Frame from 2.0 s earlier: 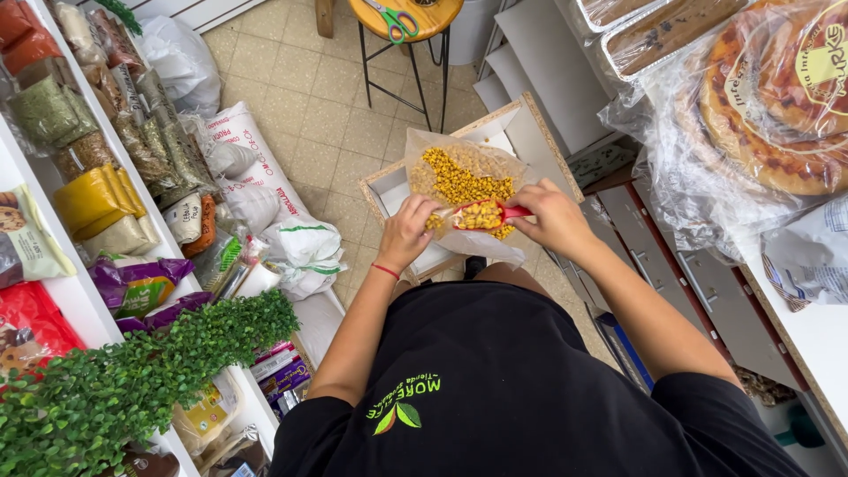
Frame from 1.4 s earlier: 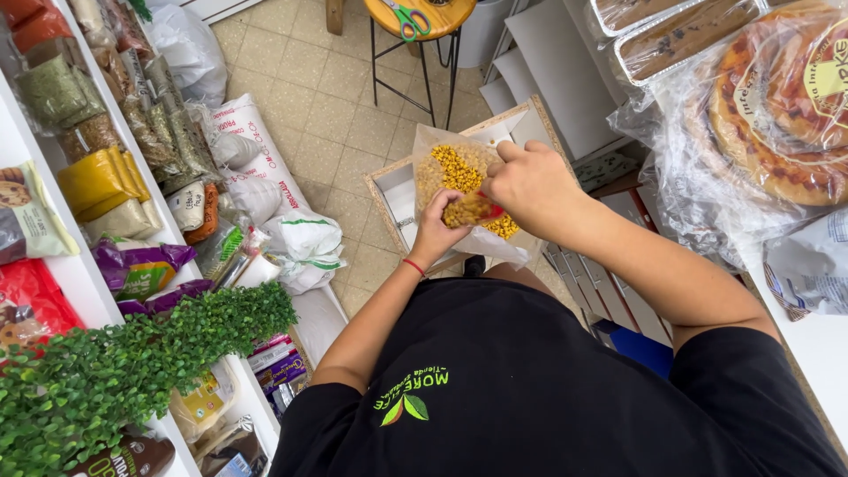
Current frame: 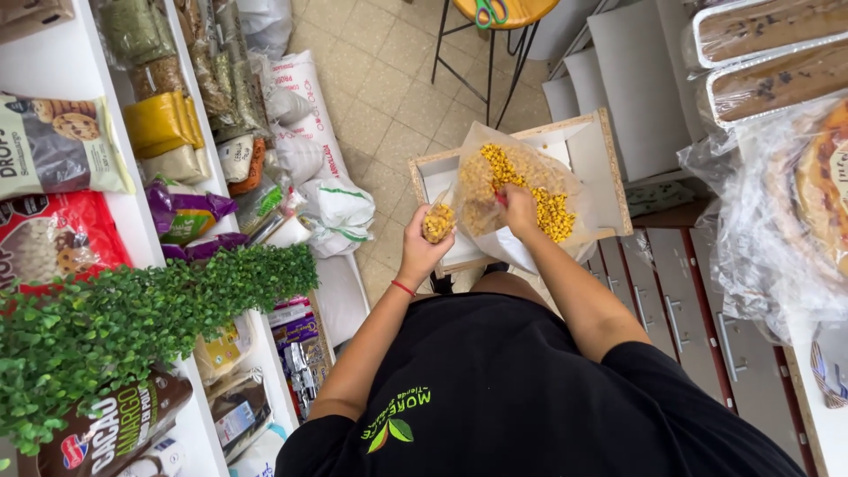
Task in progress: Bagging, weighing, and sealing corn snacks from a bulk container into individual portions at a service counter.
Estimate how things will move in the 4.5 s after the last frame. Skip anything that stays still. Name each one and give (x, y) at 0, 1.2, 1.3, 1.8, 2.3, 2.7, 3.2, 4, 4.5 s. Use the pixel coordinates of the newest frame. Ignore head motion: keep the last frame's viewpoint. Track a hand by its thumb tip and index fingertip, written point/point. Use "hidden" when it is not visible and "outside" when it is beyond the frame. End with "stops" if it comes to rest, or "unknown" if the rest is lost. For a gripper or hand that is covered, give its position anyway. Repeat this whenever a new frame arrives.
red plastic scoop: (502, 197) (565, 219) (557, 223) (508, 209) (561, 177) (568, 196) (562, 223) (671, 217) (507, 210)
small clear bag of corn: (437, 223) (475, 212) (475, 213) (491, 222) (490, 193) (515, 226) (515, 216) (496, 191) (454, 201)
left hand: (454, 231)/(441, 210) (474, 223)/(476, 200) (472, 223)/(476, 202) (503, 238)/(495, 208) (507, 229)/(498, 189) (523, 259)/(533, 223) (529, 252)/(526, 194) (511, 219)/(497, 185) (473, 219)/(453, 188)
right hand: (499, 203)/(501, 195) (584, 238)/(590, 226) (580, 243)/(586, 228) (520, 216)/(525, 218) (609, 188)/(614, 171) (511, 208)/(523, 205) (511, 213)/(519, 204) (607, 215)/(618, 204) (521, 224)/(526, 224)

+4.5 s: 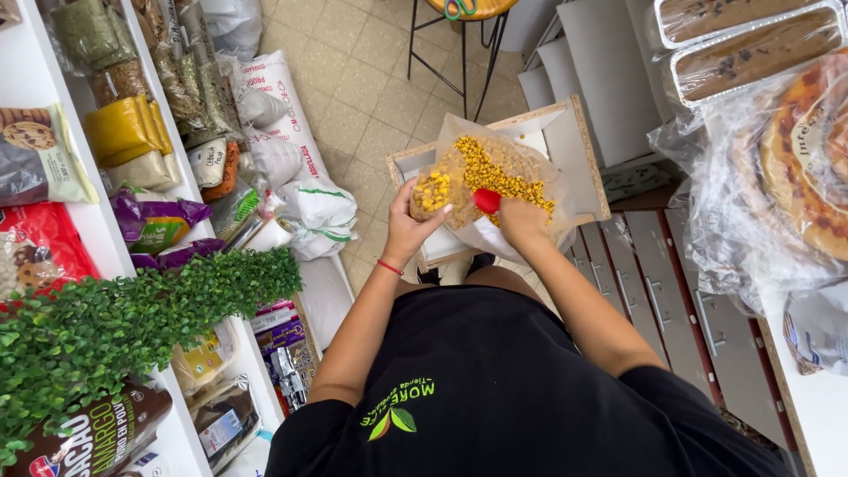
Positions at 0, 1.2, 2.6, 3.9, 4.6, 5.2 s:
red plastic scoop: (488, 200) (559, 215) (567, 241) outside outside outside
small clear bag of corn: (432, 192) (458, 193) (485, 215) outside outside outside
left hand: (451, 210)/(430, 179) (460, 204)/(454, 178) (477, 242)/(479, 210) outside outside outside
right hand: (502, 213)/(507, 213) (577, 237)/(577, 219) (598, 265)/(590, 242) outside outside outside

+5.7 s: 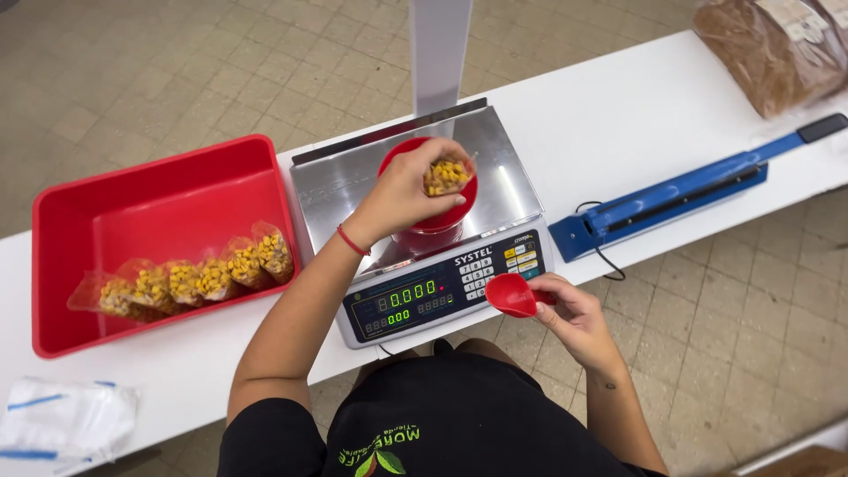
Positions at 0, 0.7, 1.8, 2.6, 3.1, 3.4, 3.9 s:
red plastic scoop: (514, 295) (539, 253) (555, 233) (473, 211) (288, 368) outside outside
small clear bag of corn: (447, 178) (453, 211) (441, 215) stops
left hand: (467, 204)/(472, 156) (475, 251)/(460, 172) (439, 291)/(392, 225) (368, 340)/(312, 293) outside/(216, 442) outside outside
right hand: (530, 305)/(523, 285) (555, 260)/(547, 243) (525, 260)/(531, 204) (451, 187)/(456, 187) (312, 408)/(308, 365) outside outside

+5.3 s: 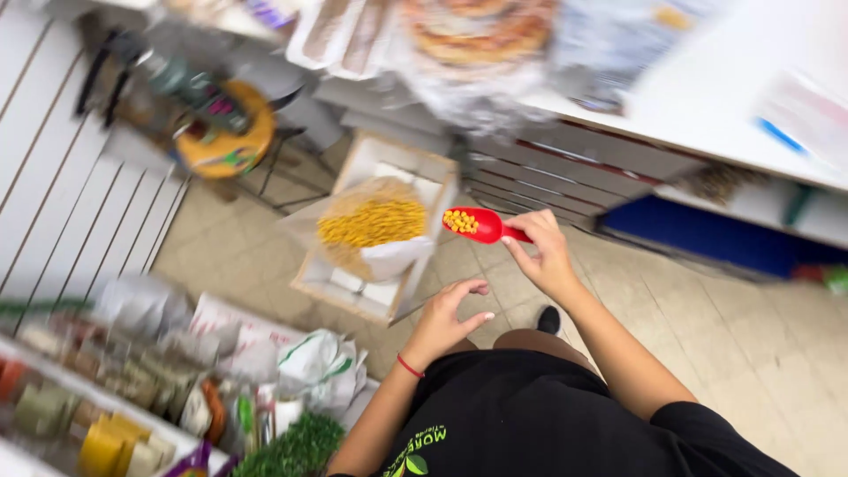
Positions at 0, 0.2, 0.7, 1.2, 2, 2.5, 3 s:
red plastic scoop: (477, 224) (631, 249) outside outside outside outside outside
left hand: (489, 316)/(487, 282) (597, 342)/(605, 307) outside outside outside outside outside
right hand: (502, 238)/(502, 226) (659, 270)/(660, 256) outside outside outside outside outside

